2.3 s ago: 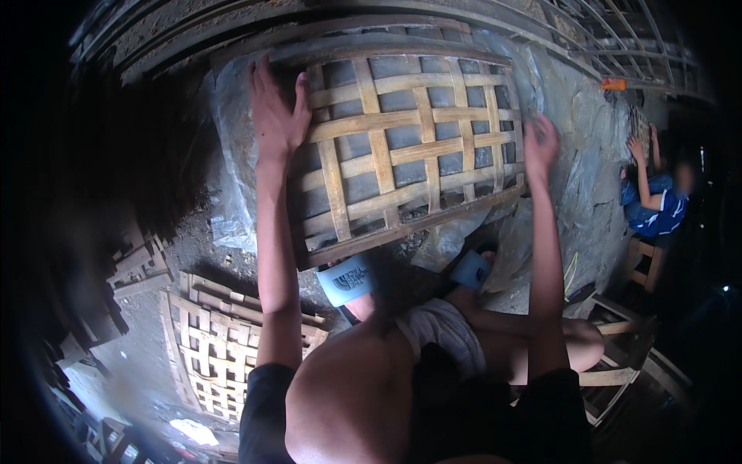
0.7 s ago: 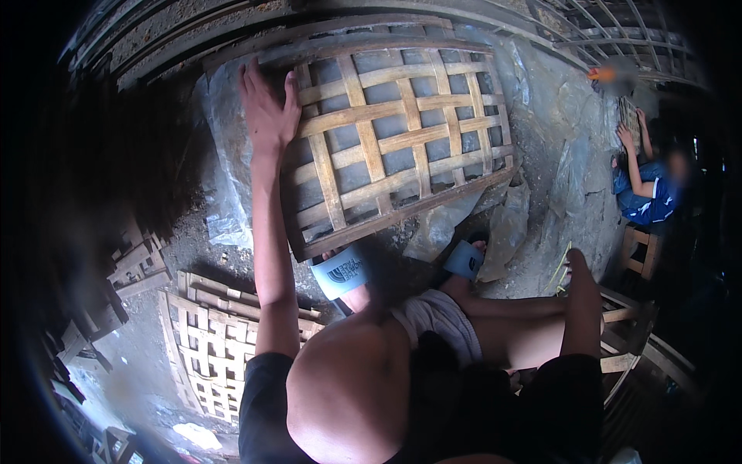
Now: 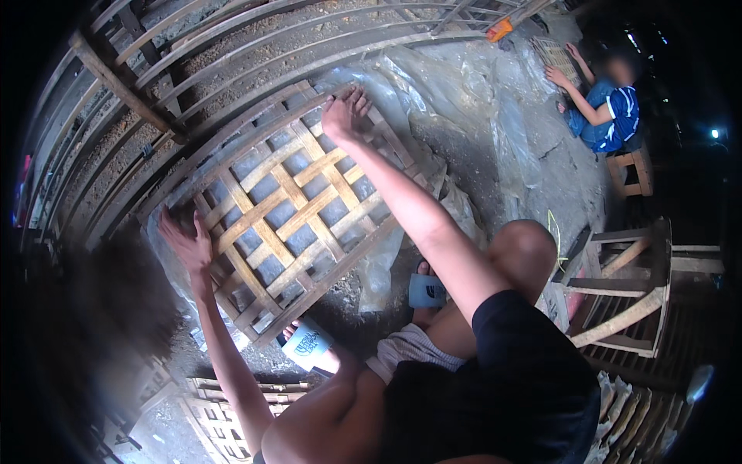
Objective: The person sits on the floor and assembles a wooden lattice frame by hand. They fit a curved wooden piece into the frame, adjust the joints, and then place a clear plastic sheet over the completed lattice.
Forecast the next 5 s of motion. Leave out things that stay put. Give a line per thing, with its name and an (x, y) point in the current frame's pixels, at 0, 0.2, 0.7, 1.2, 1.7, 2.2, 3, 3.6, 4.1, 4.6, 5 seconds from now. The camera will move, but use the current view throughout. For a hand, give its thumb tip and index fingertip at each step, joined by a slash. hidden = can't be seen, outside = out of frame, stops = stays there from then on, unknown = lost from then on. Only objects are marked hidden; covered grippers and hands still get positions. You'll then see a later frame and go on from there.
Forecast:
woven bamboo lattice panel: (292, 209) (291, 210) (289, 207) (284, 213) (283, 208) (279, 212) (285, 213) (286, 211) (278, 217) (282, 211) (277, 201)
left hand: (193, 215)/(163, 210) (189, 220)/(160, 212) (198, 210)/(167, 203) (201, 214)/(168, 209) (203, 207)/(169, 201) (186, 204)/(166, 179) (233, 156)/(223, 150) (209, 183)/(199, 179) (196, 194)/(201, 177) (195, 184)/(194, 160) (144, 239)/(142, 218)
right hand: (323, 100)/(350, 89) (318, 106)/(334, 94) (330, 95)/(332, 98) (477, 169)/(475, 164) (336, 97)/(344, 91) (314, 104)/(318, 103) (478, 222)/(478, 216) (233, 183)/(229, 149) (271, 141)/(276, 122) (364, 102)/(374, 95) (382, 73)/(372, 82)

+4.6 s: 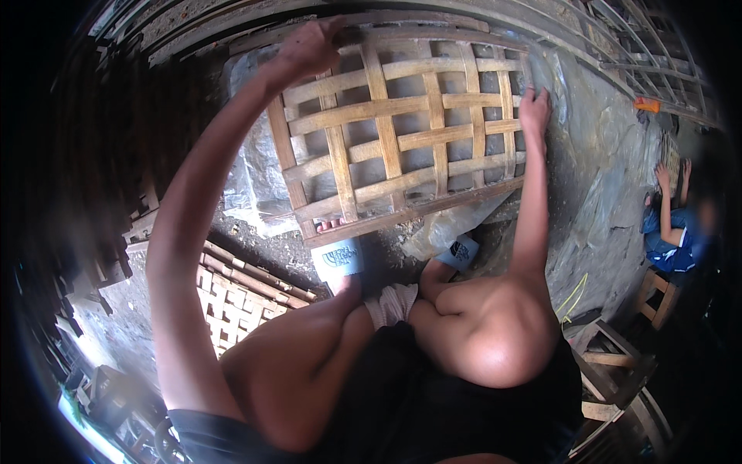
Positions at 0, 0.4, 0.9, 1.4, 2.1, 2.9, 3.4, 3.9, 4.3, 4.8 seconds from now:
woven bamboo lattice panel: (408, 125) (424, 117) (431, 121) (422, 151) (390, 156) (368, 101) (368, 108) (362, 118) (363, 114) (373, 121)
left hand: (330, 44)/(342, 22) (247, 67)/(260, 42) (251, 84)/(269, 56) (258, 125)/(279, 90) (264, 110)/(274, 85) (284, 15)/outside (265, 80)/(249, 55) (322, 132)/(310, 97) (269, 145)/(243, 120) (276, 144)/(250, 120)
right hand: (530, 84)/(537, 83) (557, 73)/(540, 71) (550, 81)/(559, 79) (491, 55)/(499, 54) (550, 76)/(538, 73) (518, 51)/(515, 62) (495, 60)/(495, 77) (407, 100)/(425, 69) (467, 84)/(490, 63) (514, 95)/(533, 88)

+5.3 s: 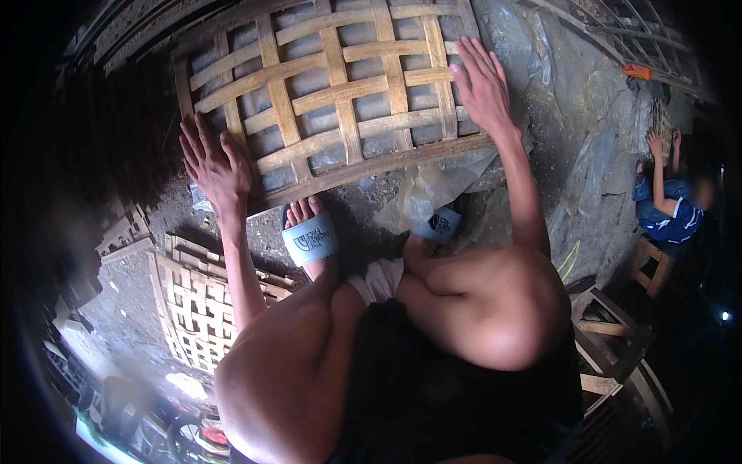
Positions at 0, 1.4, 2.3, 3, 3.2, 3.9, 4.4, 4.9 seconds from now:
woven bamboo lattice panel: (327, 95) (335, 93) (338, 88) (336, 97) (335, 99) (333, 102) (328, 105) (339, 77)
left hand: (227, 132)/(198, 111) (242, 127)/(211, 106) (243, 127)/(211, 105) (245, 124)/(212, 102) (242, 127)/(210, 105) (242, 130)/(208, 110) (245, 127)/(211, 106) (245, 132)/(207, 112)
right hand: (472, 59)/(475, 43) (495, 98)/(498, 81) (506, 60)/(506, 55) (473, 156)/(464, 133) (497, 140)/(491, 122) (412, 134)/(426, 127) (415, 134)/(415, 131) (539, 171)/(538, 167)

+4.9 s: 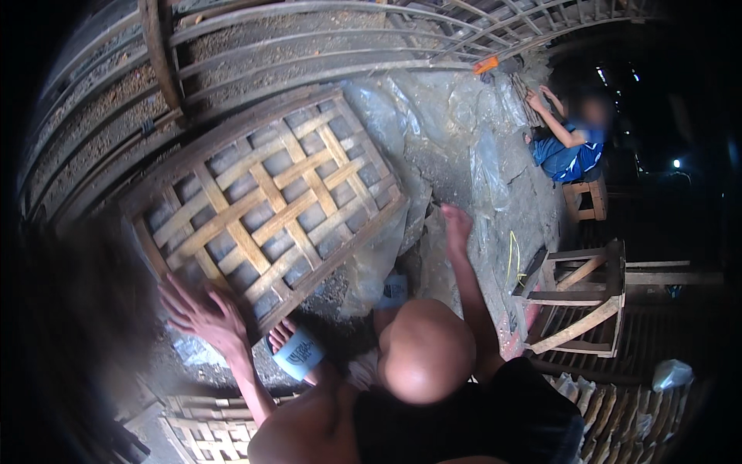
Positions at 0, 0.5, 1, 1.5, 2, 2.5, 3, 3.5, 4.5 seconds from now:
woven bamboo lattice panel: (269, 203) (269, 203) (269, 203) (258, 222) (261, 217) (258, 222) (254, 223) (267, 211) (267, 211)
left hand: (207, 285)/(167, 274) (211, 270)/(187, 242) (196, 227)/(178, 201) (158, 253)/(144, 264) (153, 254)/(139, 263) (176, 246)/(142, 247) (174, 275)/(147, 253) (212, 254)/(186, 227) (212, 259)/(179, 234)
right hand: (437, 208)/(435, 205) (317, 197)/(323, 163) (318, 199)/(324, 164) (346, 165)/(361, 146) (367, 151)/(372, 148) (329, 165)/(337, 143) (325, 162)/(324, 134) (328, 140)/(335, 116) (346, 156)/(356, 134)

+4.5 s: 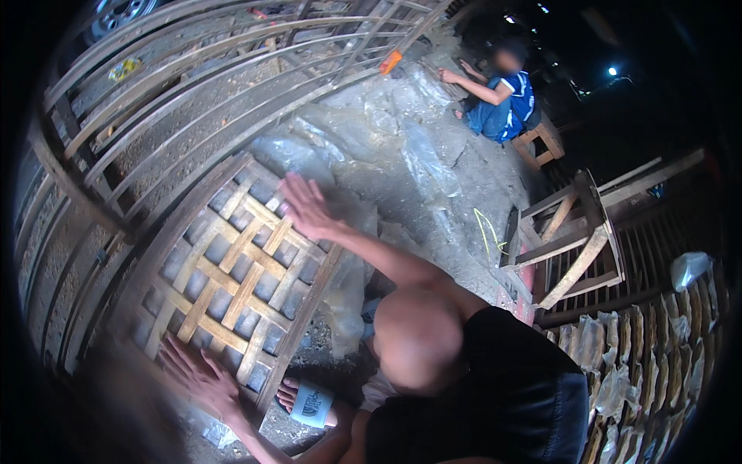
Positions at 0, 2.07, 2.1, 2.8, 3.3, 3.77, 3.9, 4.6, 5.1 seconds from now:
large clear plastic sheet: (365, 133) (365, 133) (365, 133) (365, 133) (348, 142) (395, 139) (417, 135) (421, 165) (423, 162)
crumpled clear plastic sheet: (345, 296) (367, 272) (372, 265) (397, 246) stops
left hand: (202, 349)/(166, 337) (226, 347)/(203, 334) (231, 346)/(207, 334) (239, 332)/(217, 317) (224, 379)/(203, 365) (225, 314)/(204, 294) (242, 276)/(221, 259) (289, 252)/(266, 237) (263, 249)/(265, 230)
right hand: (281, 207)/(284, 181) (350, 219)/(342, 219) (354, 212)/(347, 211) (333, 179)/(332, 155) (361, 138)/(361, 138) (412, 92)/(410, 91) (426, 92)/(424, 90) (469, 113)/(475, 114) (433, 86)/(438, 79)

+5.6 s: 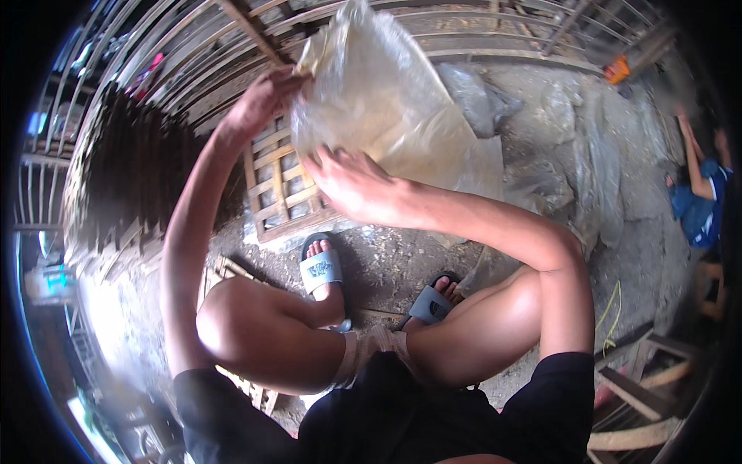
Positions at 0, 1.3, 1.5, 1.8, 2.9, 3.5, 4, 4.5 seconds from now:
large clear plastic sheet: (388, 116) (250, 232) (252, 249) (264, 241) (279, 211) (307, 171) (367, 181) (332, 188)
left hand: (291, 66)/(311, 78) (227, 245)/(236, 250) (219, 271)/(228, 278) (247, 239)/(235, 233) (250, 167)/(247, 157) (226, 144)/(218, 145) (280, 225)/(272, 235) (300, 242)/(303, 245)
right hand: (326, 177)/(318, 151) (348, 176)/(354, 173) (335, 183)/(340, 182) (314, 177)/(320, 174) (370, 147)/(382, 134) (421, 72)/(445, 64) (463, 117)/(463, 116) (457, 101)/(459, 97)

